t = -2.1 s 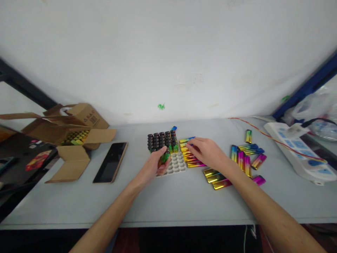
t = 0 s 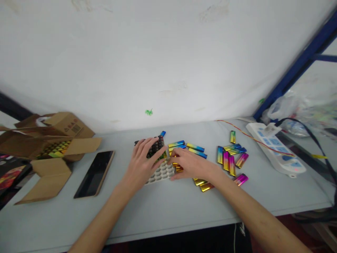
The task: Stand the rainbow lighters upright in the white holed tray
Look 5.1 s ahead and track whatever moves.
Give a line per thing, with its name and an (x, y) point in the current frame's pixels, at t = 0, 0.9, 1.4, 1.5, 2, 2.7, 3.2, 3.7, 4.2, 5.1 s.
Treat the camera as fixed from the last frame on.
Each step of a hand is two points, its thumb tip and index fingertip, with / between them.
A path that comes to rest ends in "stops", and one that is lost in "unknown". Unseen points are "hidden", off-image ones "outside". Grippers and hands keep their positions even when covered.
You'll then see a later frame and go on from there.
green-gold lighter: (233, 137) (233, 134) (201, 134) (184, 141) (145, 162) (150, 165) (146, 160) (157, 156) (160, 158) (152, 160)
left hand: (162, 158)/(167, 148) (156, 159)/(155, 143) (157, 168)/(160, 169) (162, 167)/(166, 162) (141, 154)/(150, 158) (153, 155)/(150, 172) (146, 154)/(154, 159) (169, 155)/(171, 152) (170, 156)/(172, 154) (134, 141)/(142, 139)
right hand: (171, 181)/(170, 167) (231, 134)/(236, 130) (201, 136)/(201, 135) (184, 147)/(186, 142) (171, 149)/(176, 151) (181, 151)/(184, 156) (177, 159)/(179, 161) (174, 181)/(171, 173) (173, 180)/(171, 172) (168, 179)/(168, 172)

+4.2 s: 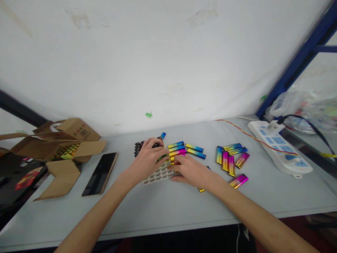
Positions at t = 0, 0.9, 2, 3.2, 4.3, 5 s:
green-gold lighter: (160, 159) (151, 160) (151, 160) (151, 160) (151, 160) hidden
blue-gold lighter: (163, 136) (163, 136) (163, 136) (198, 145) stops
blue-gold lighter: (232, 146) (232, 146) (232, 146) hidden (233, 144) (164, 163)
left hand: (168, 157)/(171, 154) (134, 143)/(143, 141) (134, 142)/(143, 143) (135, 142)/(142, 144) (117, 145)/(125, 141) (164, 169)/(168, 167)
right hand: (172, 180)/(170, 172) (168, 180)/(167, 173) (177, 143)/(170, 142) (201, 143)/(199, 145) (235, 146)/(228, 144) (166, 164)/(169, 154)

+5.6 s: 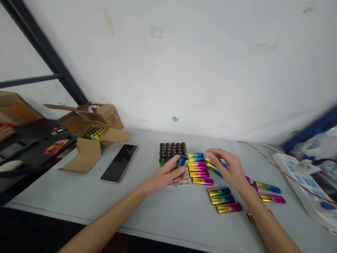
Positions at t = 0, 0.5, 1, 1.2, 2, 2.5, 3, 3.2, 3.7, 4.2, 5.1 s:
blue-gold lighter: (218, 160) (218, 160) (218, 160) (218, 160) (218, 160) (218, 160) (220, 157) (223, 151) (189, 178) (181, 175) (178, 172)
blue-gold lighter: (182, 162) (175, 166) (175, 169) (167, 155) (162, 166) (165, 165) stops
left hand: (187, 169)/(184, 168) (179, 157)/(175, 172) (179, 157)/(179, 171) (167, 153)/(171, 159) (162, 170)/(164, 167) (164, 168)/(167, 163) (163, 180)/(171, 179) (180, 185)/(186, 194) (193, 179)/(196, 182) (187, 167)/(183, 176) (182, 162)/(178, 177)
right hand: (210, 156)/(206, 153) (208, 160)/(203, 157) (208, 161)/(202, 161) (208, 162)/(202, 162) (218, 156)/(213, 158) (235, 158)/(234, 157) (226, 161)/(226, 160) (227, 156)/(227, 152) (196, 177)/(192, 169) (204, 166)/(199, 162) (201, 168)/(197, 166)

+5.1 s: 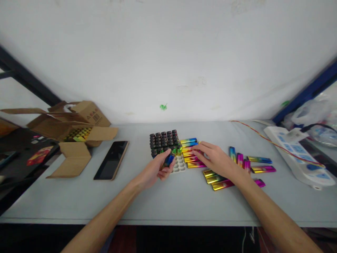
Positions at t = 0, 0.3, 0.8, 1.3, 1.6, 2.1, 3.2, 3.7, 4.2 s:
blue-gold lighter: (169, 161) (155, 157) (156, 155) (158, 156) (161, 155) (161, 155) hidden hidden hidden
blue-gold lighter: (189, 141) (189, 141) (189, 141) (189, 141) (189, 141) (188, 141) (170, 161) (169, 163) (169, 158)
left hand: (173, 150)/(171, 166) (155, 156)/(162, 158) (160, 157)/(160, 153) (163, 156)/(164, 154) (164, 155)/(167, 142) (161, 159)/(153, 170) (170, 148)/(179, 163) (173, 151)/(176, 162) (176, 154)/(167, 168)
right hand: (194, 153)/(190, 152) (195, 153)/(190, 152) (195, 154)/(191, 153) (203, 145)/(200, 146) (211, 141)/(209, 141) (192, 141)/(191, 140) (187, 138)/(183, 138) (201, 142)/(198, 144) (202, 147)/(200, 149)

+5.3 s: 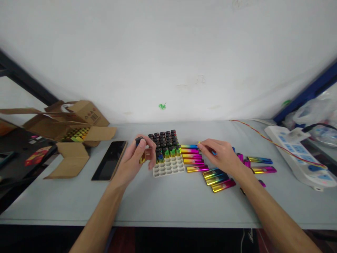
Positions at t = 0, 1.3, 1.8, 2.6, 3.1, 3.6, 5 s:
blue-gold lighter: (141, 150) (163, 153) (164, 154) (167, 155) stops
blue-gold lighter: (189, 146) (189, 146) (189, 146) (188, 146) (192, 141) (175, 163) (166, 162)
left hand: (146, 141)/(152, 147) (169, 154)/(169, 151) (170, 155)/(170, 153) (160, 159)/(162, 159) (174, 161)/(175, 166) (179, 159)/(180, 162) (171, 152)/(166, 169)
right hand: (200, 147)/(198, 150) (198, 149)/(198, 153) (205, 141)/(202, 150) (198, 146)/(195, 143) (199, 143)/(198, 139) (187, 152)/(180, 146) (196, 149)/(189, 143)

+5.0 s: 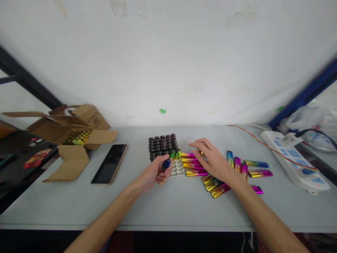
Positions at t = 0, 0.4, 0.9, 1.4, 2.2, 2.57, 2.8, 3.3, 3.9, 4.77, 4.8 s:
blue-gold lighter: (166, 165) (167, 165) (168, 155) (170, 156) (173, 157) (173, 157) hidden hidden hidden hidden hidden
blue-gold lighter: hidden hidden hidden hidden (206, 149) (206, 144) (195, 154) (178, 167) (170, 164) stops
left hand: (171, 155)/(166, 172) (171, 153)/(168, 172) (169, 153)/(171, 152) (176, 160)/(176, 158) (162, 153)/(167, 147) (163, 168)/(162, 170) (177, 164)/(179, 171) (182, 162)/(181, 167) (172, 153)/(167, 174) (171, 153)/(168, 173) (171, 153)/(169, 172)
right hand: (195, 153)/(188, 146) (195, 153)/(188, 147) (195, 153)/(189, 147) (199, 149)/(192, 143) (217, 144)/(217, 142) (209, 147)/(209, 145) (201, 153)/(198, 149) (192, 153)/(186, 150) (195, 152)/(190, 150) (194, 153)/(190, 153) (194, 153)/(190, 153)

